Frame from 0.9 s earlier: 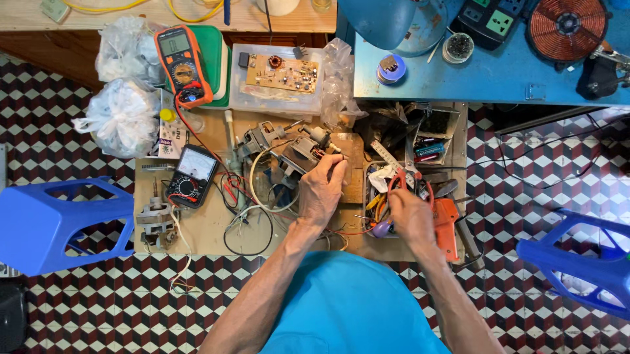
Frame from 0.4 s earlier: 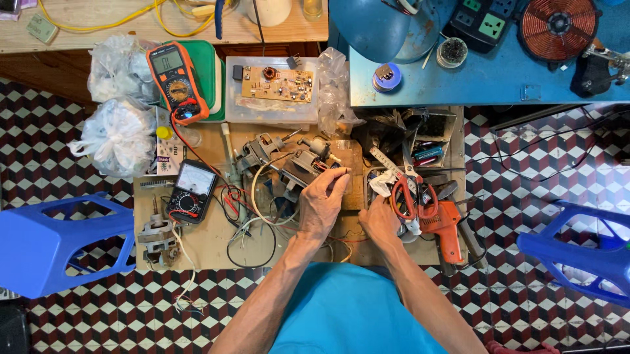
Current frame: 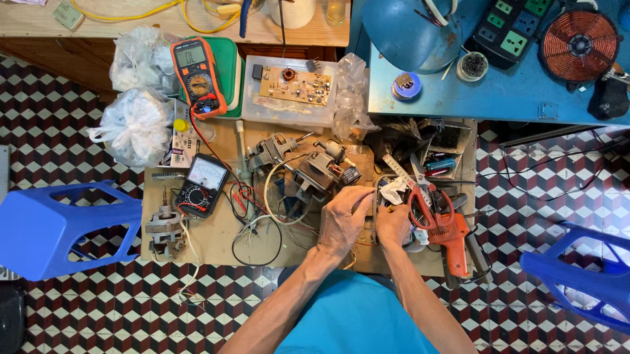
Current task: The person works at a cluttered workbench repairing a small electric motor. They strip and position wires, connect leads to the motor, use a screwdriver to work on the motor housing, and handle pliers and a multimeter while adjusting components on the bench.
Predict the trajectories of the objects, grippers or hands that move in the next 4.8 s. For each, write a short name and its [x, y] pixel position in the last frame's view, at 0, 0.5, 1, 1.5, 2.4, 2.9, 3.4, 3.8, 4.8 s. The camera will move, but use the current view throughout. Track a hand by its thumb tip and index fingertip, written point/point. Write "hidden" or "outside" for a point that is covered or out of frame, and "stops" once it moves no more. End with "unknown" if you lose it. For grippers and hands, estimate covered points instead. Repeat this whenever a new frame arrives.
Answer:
yellow-handled pliers: hidden [397, 205] [408, 207] [409, 194] [398, 188] [389, 189] [391, 196] [391, 196] [391, 187]
short thin wire: [372, 191] [375, 193] [367, 180] [359, 179] [363, 174] [367, 174] [367, 178] [367, 178] [367, 171]
left hand: [369, 198]/[370, 189] [372, 200]/[372, 193] [364, 185]/[365, 181] [355, 185]/[358, 182] [359, 178]/[360, 177] [365, 181]/[364, 177] stops
right hand: [378, 198]/[394, 201] [384, 202]/[397, 205] [413, 225]/[416, 216] [420, 214]/[417, 200] [390, 198]/[387, 196] [399, 206]/[394, 181] [395, 203]/[395, 179] [390, 203]/[394, 185] [394, 194]/[397, 185]

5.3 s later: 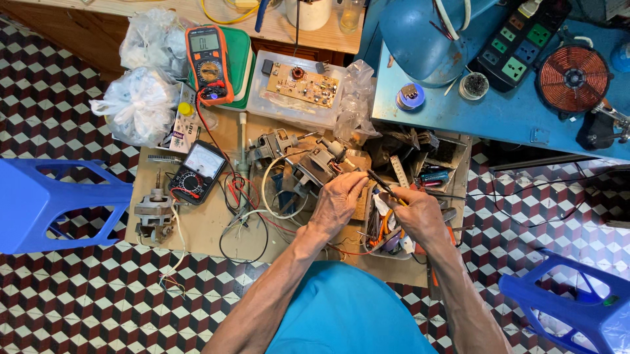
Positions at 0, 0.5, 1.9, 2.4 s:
yellow-handled pliers: [388, 190] [420, 183] [389, 211] [389, 211]
left hand: [363, 181]/[364, 174] [358, 180]/[363, 169] [250, 175]/[263, 172] [290, 263]/[289, 255]
right hand: [387, 198]/[381, 194] [404, 187]/[409, 204] [440, 233]/[442, 224] [372, 243]/[370, 237]

